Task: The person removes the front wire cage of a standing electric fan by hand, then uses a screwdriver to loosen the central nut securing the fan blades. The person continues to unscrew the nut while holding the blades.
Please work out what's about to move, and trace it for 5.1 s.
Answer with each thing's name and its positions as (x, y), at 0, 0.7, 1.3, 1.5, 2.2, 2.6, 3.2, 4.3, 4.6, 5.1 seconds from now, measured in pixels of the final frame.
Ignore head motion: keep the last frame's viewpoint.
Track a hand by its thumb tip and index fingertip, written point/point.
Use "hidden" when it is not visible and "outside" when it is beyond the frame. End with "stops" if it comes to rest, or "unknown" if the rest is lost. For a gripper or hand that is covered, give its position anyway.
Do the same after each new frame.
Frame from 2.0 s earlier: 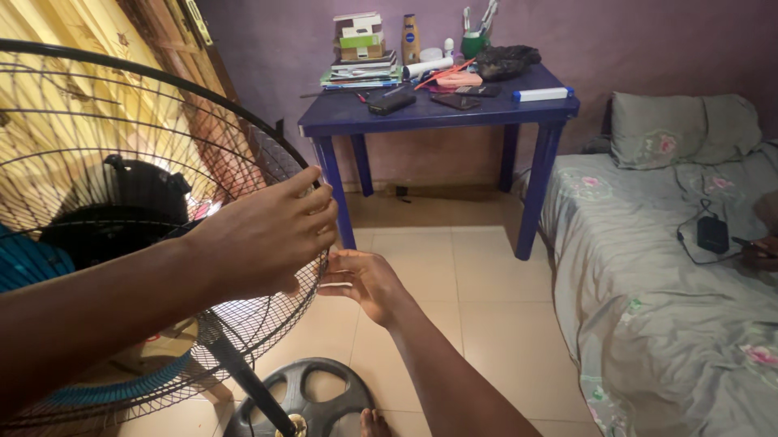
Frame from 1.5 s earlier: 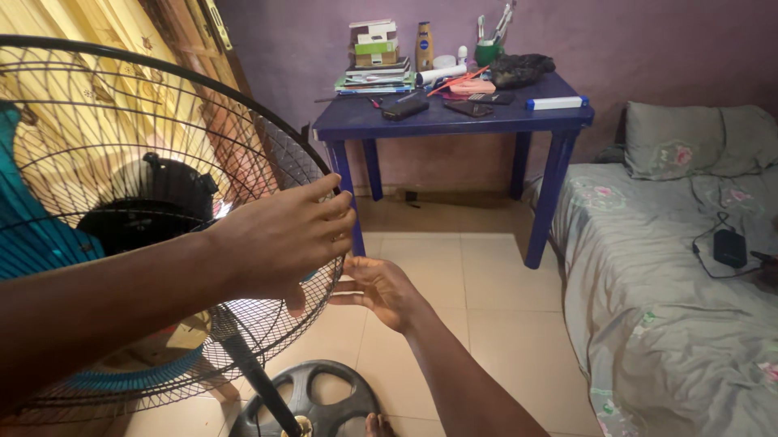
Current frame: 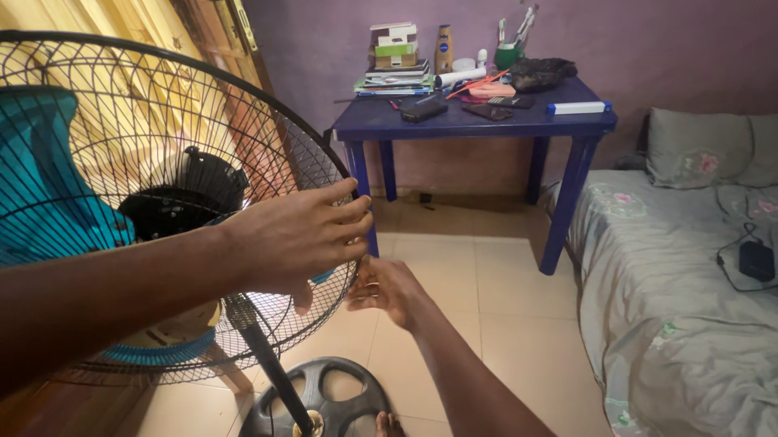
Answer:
front wire fan cage with gold badge: (162, 239) (122, 232) (126, 236) (146, 238) (185, 267) (235, 271) (222, 265) (256, 367) (226, 379) (233, 355)
left hand: (301, 316)/(362, 233) (301, 303)/(360, 231) (294, 305)/(351, 235) (299, 301)/(357, 234) (334, 297)/(347, 259) (255, 341)/(247, 329) outside/(15, 343) outside outside outside
right hand: (359, 261)/(356, 277) (362, 264)/(356, 283) (361, 275)/(352, 287) (361, 277)/(353, 287) (365, 248)/(357, 257) (375, 247)/(363, 257) (375, 205)/(379, 219) (412, 215)/(390, 235) (415, 229)/(395, 245) (418, 238)/(395, 247)

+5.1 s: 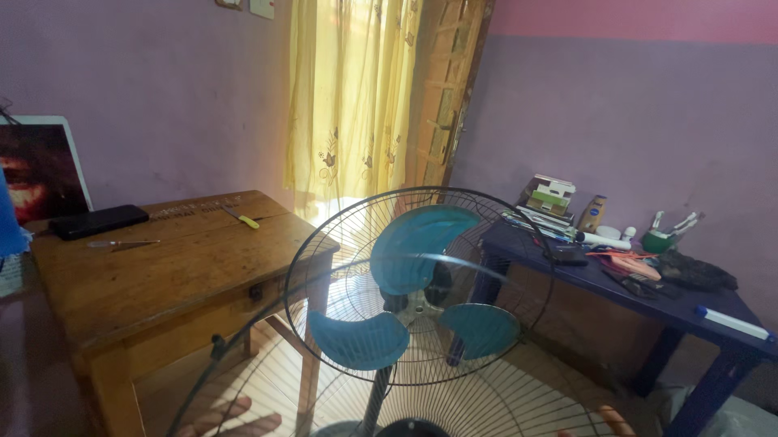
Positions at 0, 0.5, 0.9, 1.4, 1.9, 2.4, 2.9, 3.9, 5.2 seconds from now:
front wire fan cage with gold badge: (407, 382) (420, 342) (421, 317) (433, 306) (422, 290) (439, 286) (425, 302) (492, 394) (426, 250)
left hand: (212, 416)/(244, 385) (220, 357)/(236, 348) (220, 344)/(259, 369) (234, 336)/(266, 344) (234, 339)/(285, 368) (232, 341)/(275, 338) (159, 326)/(268, 329) (317, 362)/(312, 354) (261, 150)/(223, 126)
right hand: (576, 366)/(546, 363) (629, 346)/(591, 337) (650, 301)/(622, 316) (646, 295)/(616, 321) (631, 283)/(615, 257) (613, 343)/(600, 349) (606, 364)/(601, 376) (682, 362)/(622, 327) (629, 147)/(626, 178)

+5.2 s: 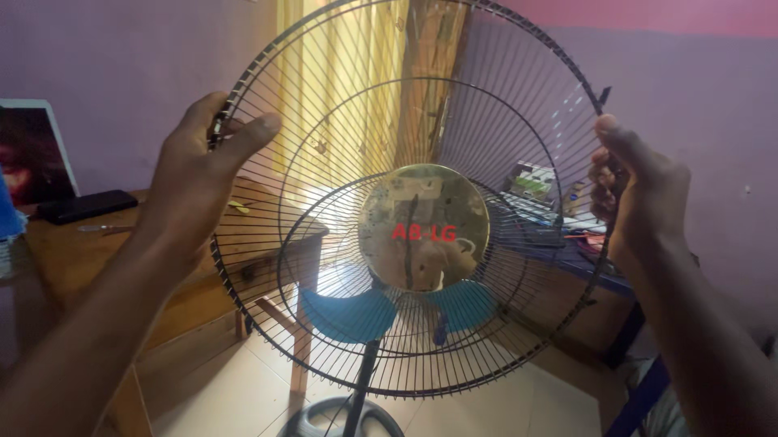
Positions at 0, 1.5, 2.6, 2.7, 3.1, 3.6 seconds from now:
front wire fan cage with gold badge: (422, 222) (338, 242) (420, 361) (420, 374) (421, 367) (406, 310)
left hand: (270, 126)/(228, 105) (192, 202)/(118, 174) (374, 245)/(287, 150) (451, 295)/(376, 149) (479, 352)/(450, 171) (456, 272)/(429, 189)
right hand: (606, 127)/(604, 156) (514, 87)/(520, 122) (523, 222)/(548, 269) (490, 227)/(522, 270) (446, 226)/(485, 255) (445, 205)/(475, 205)

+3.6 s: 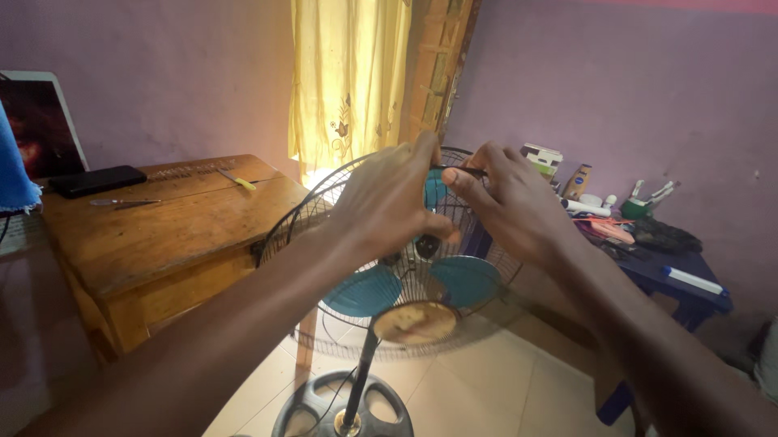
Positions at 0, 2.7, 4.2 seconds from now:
left hand: (458, 242)/(434, 158) (413, 231)/(424, 161) (389, 184)/(398, 120)
right hand: (449, 175)/(480, 176) (476, 330)/(499, 308) (406, 188)/(439, 121)

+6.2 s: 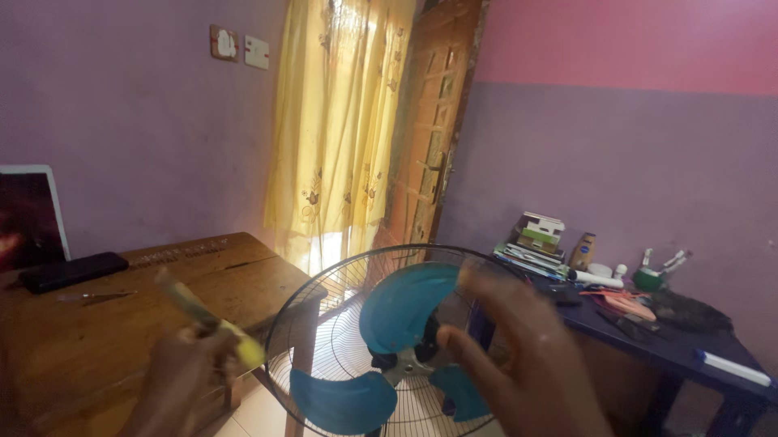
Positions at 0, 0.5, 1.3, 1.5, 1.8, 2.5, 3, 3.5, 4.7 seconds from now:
teal three-blade fan propeller: (404, 364) (404, 364) (422, 399) (426, 403) (426, 397) (425, 400) stops
yellow-handled knife: (213, 322) (449, 417) outside outside outside (456, 435) (451, 434) (453, 423) (470, 432)
left hand: (231, 336)/(237, 343) outside (408, 419)/(410, 394) (420, 408)/(424, 387) (441, 378)/(442, 389) (434, 386)/(441, 388) (435, 386)/(441, 393) stops
right hand: (442, 333)/(465, 276) outside outside outside outside outside outside outside/(457, 415) outside/(468, 432)

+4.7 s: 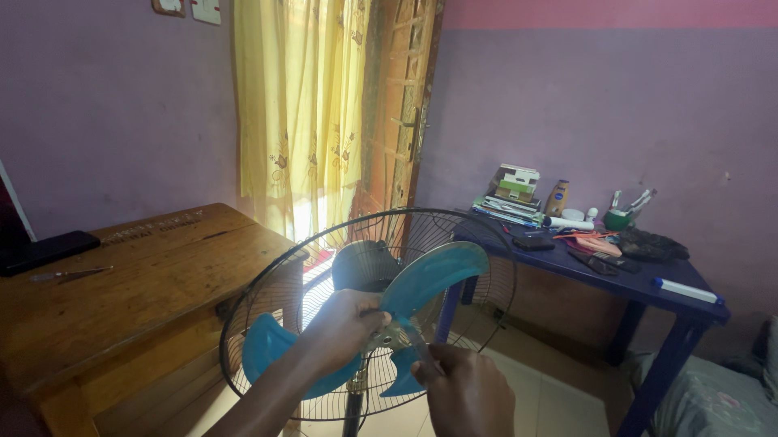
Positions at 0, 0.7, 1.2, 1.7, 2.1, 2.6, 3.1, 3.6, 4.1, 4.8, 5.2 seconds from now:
yellow-handled knife: (422, 352) (427, 354) (414, 391) (369, 402) (365, 401) (360, 403) (358, 403) (347, 374) (351, 372) (357, 373) (366, 366)
left hand: (385, 318)/(391, 322) (356, 343)/(370, 318) (330, 348)/(353, 342) (336, 363)/(360, 349) (335, 366)/(362, 358) (339, 355)/(360, 352) (339, 350)/(360, 351) (340, 344)/(359, 340) (336, 347)/(360, 341) (341, 345)/(359, 342) (344, 339)/(355, 339)
right hand: (418, 365)/(424, 353) (425, 365)/(432, 370) (426, 406)/(410, 398) (379, 427)/(366, 409) (371, 418)/(361, 404) (364, 413)/(354, 403) (363, 413)/(351, 399) (340, 398)/(338, 372) (350, 415)/(367, 368) (353, 416)/(369, 363) (380, 410)/(370, 351)

